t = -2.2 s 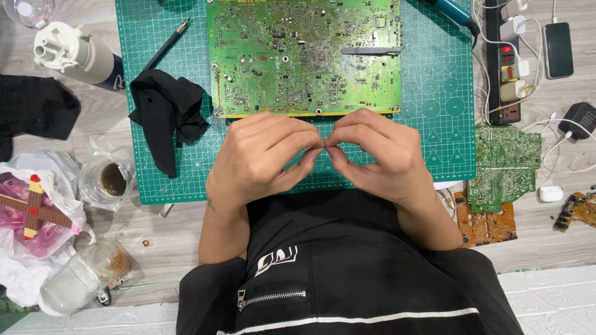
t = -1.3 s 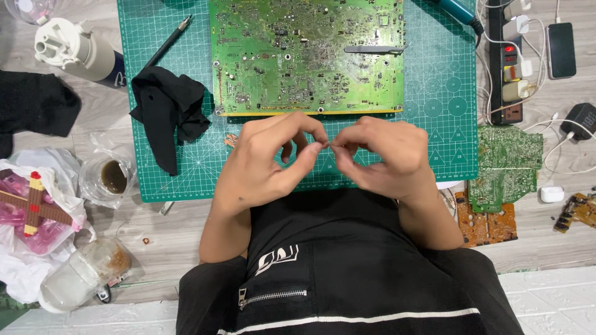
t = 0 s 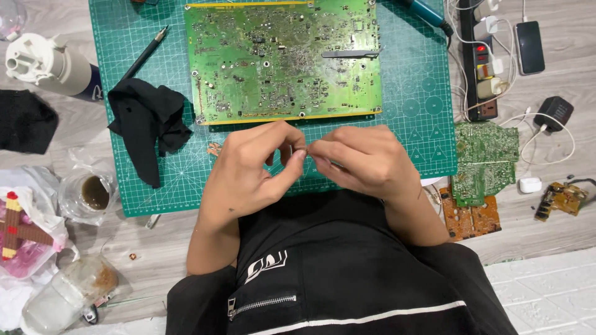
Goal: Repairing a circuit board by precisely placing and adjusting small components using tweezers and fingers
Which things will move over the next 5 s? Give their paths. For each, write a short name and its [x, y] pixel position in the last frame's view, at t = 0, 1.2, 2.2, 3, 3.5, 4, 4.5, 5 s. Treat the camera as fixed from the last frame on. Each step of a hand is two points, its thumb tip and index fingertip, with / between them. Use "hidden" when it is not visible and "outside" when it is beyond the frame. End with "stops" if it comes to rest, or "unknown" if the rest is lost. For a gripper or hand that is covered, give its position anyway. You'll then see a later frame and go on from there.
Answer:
thin copper wire with tiny coil: [307, 151] [309, 147] [317, 128] [313, 143] [306, 149] [303, 153] [313, 159] [318, 162]
left hand: [303, 149]/[301, 155] [302, 146]/[302, 149] [314, 131]/[315, 123] [309, 143]/[310, 143] [298, 146]/[300, 148] [296, 160]/[273, 134] [311, 160]/[310, 154] [312, 168]/[311, 159]
right hand: [314, 148]/[309, 149] [320, 141]/[314, 148] [330, 124]/[318, 132] [324, 134]/[313, 147] [317, 141]/[310, 148] [315, 153]/[311, 153] [320, 154]/[320, 154] [321, 159]/[322, 157]

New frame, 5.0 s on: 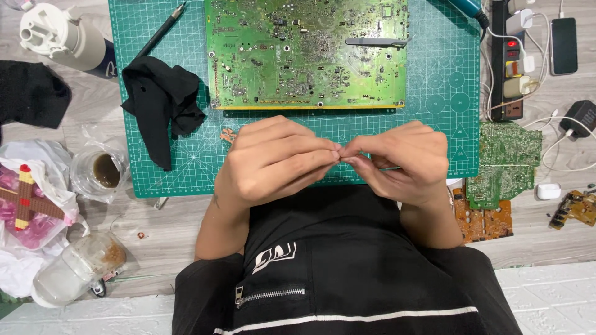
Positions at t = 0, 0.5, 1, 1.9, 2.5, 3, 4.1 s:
thin copper wire with tiny coil: [341, 157] [339, 159] [338, 155] [345, 154] [340, 152] [341, 149] [337, 179]
left hand: [336, 163]/[335, 154] [334, 167]/[332, 156] [335, 159]/[329, 153] [320, 146]/[322, 137] [339, 159]/[336, 165] [345, 154]/[337, 161] [331, 187]/[320, 185]
right hand: [343, 154]/[343, 151] [341, 154]/[342, 155] [341, 150]/[342, 152] [352, 147]/[350, 150] [347, 142]/[345, 147] [345, 143]/[347, 144] [342, 176]/[343, 169]

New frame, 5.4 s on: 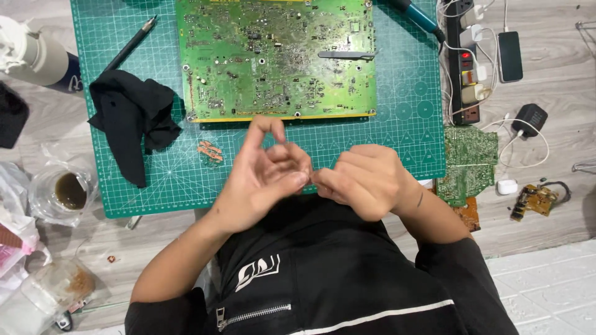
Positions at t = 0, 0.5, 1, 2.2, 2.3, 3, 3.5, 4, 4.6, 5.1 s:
thin copper wire with tiny coil: [311, 180] [311, 181] [324, 166] [345, 90] [332, 77] [315, 71] [318, 76] [319, 73] [319, 74] [308, 73]
left hand: [306, 177]/[282, 138] [312, 187]/[310, 189] [262, 176]/[236, 192] [323, 103]/[332, 109] [326, 74]/[324, 77] [309, 80]/[314, 76] [305, 79]/[313, 79] [298, 78]/[312, 78] [300, 76]/[311, 77] [301, 73]/[305, 68]
right hand: [321, 171]/[321, 177] [311, 171]/[311, 175] [390, 153]/[383, 159] [356, 114]/[354, 87] [330, 89]/[333, 72] [308, 74]/[310, 57] [313, 78]/[311, 58] [310, 78]/[312, 53] [308, 78]/[314, 52] [308, 68]/[319, 45]

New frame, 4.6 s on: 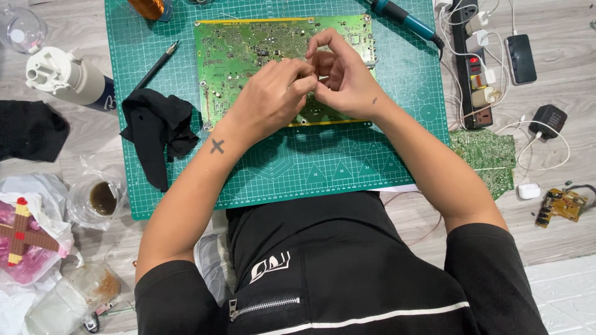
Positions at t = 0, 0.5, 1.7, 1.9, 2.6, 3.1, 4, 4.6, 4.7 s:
thin copper wire with tiny coil: [318, 80] [308, 79] [302, 94] [303, 88] [314, 95] [303, 84] [303, 76] stops
left hand: [302, 83]/[311, 82] [303, 81]/[304, 75] [297, 96]/[284, 61] [297, 90]/[291, 73] [310, 101]/[303, 100] [303, 87]/[282, 65] [299, 74]/[294, 76] stops
right hand: [308, 84]/[312, 60] [307, 75]/[316, 54] [307, 100]/[327, 103] [310, 94]/[333, 90] [309, 97]/[324, 76] [307, 89]/[327, 76] [302, 73]/[306, 74] [307, 78]/[310, 80] [307, 78]/[308, 80]

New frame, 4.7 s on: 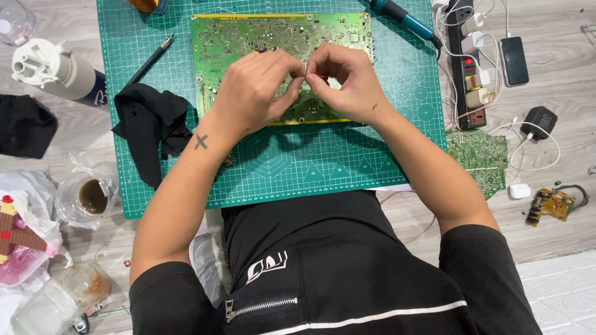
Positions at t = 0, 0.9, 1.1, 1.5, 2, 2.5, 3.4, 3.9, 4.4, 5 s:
thin copper wire with tiny coil: [305, 77] [304, 81] [303, 83] [304, 84] [301, 90] [307, 84] [305, 81] [303, 79] [307, 82] [302, 79]
left hand: [300, 75]/[296, 75] [298, 81]/[297, 80] [299, 83]/[295, 79] [302, 87]/[296, 71] [298, 89]/[279, 62] [303, 87]/[296, 76] [304, 85]/[292, 70] [304, 83]/[290, 68] [302, 83]/[296, 71] [303, 81]/[278, 62]
right hand: [307, 76]/[309, 78] [307, 79]/[311, 82] [307, 82]/[309, 85] [308, 84]/[311, 86] [306, 88]/[306, 89] [307, 82]/[315, 64] [307, 81]/[322, 68] [305, 81]/[324, 69] [311, 83]/[320, 59] [303, 80]/[326, 70]

